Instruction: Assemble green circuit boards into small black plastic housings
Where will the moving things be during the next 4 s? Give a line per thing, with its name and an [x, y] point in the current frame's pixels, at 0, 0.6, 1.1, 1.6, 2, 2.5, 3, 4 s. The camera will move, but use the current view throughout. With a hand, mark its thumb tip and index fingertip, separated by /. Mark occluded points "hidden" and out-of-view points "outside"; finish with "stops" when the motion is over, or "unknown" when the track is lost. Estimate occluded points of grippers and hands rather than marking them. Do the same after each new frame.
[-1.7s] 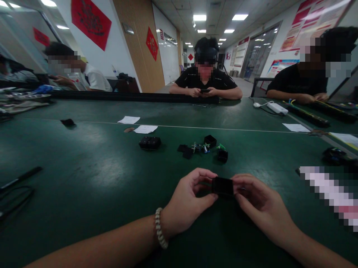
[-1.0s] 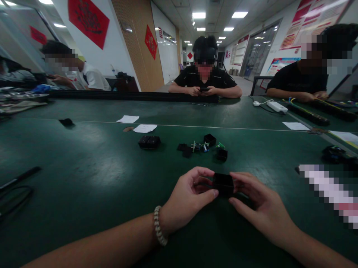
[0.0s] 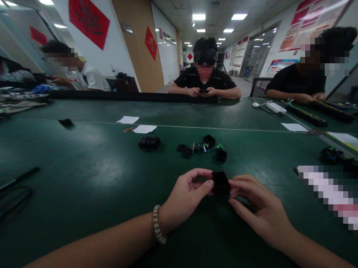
left hand: [215, 184]/[213, 175] [219, 196]/[215, 174] [219, 200]/[215, 172] [222, 203]/[218, 176] [222, 198]/[217, 176] [221, 199]/[216, 178] [222, 205]/[217, 179] [221, 203]/[217, 177]
right hand: [234, 200]/[227, 185] [234, 198]/[228, 193] [233, 198]/[230, 176] [232, 199]/[226, 182] [232, 200]/[228, 185] [233, 197]/[228, 179] [231, 200]/[225, 186] [236, 196]/[229, 183]

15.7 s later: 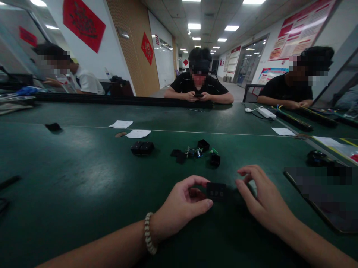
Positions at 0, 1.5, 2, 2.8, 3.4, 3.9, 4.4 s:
left hand: [214, 206]/[210, 187] [215, 207]/[210, 186] [215, 207]/[210, 185] [215, 205]/[211, 186] [211, 191]/[210, 184] [212, 202]/[211, 186] [213, 205]/[212, 188]
right hand: [236, 182]/[236, 175] [225, 195]/[220, 187] [226, 196]/[220, 186] [223, 205]/[218, 191] [229, 203]/[221, 190] [232, 200]/[222, 194] [229, 199]/[224, 194]

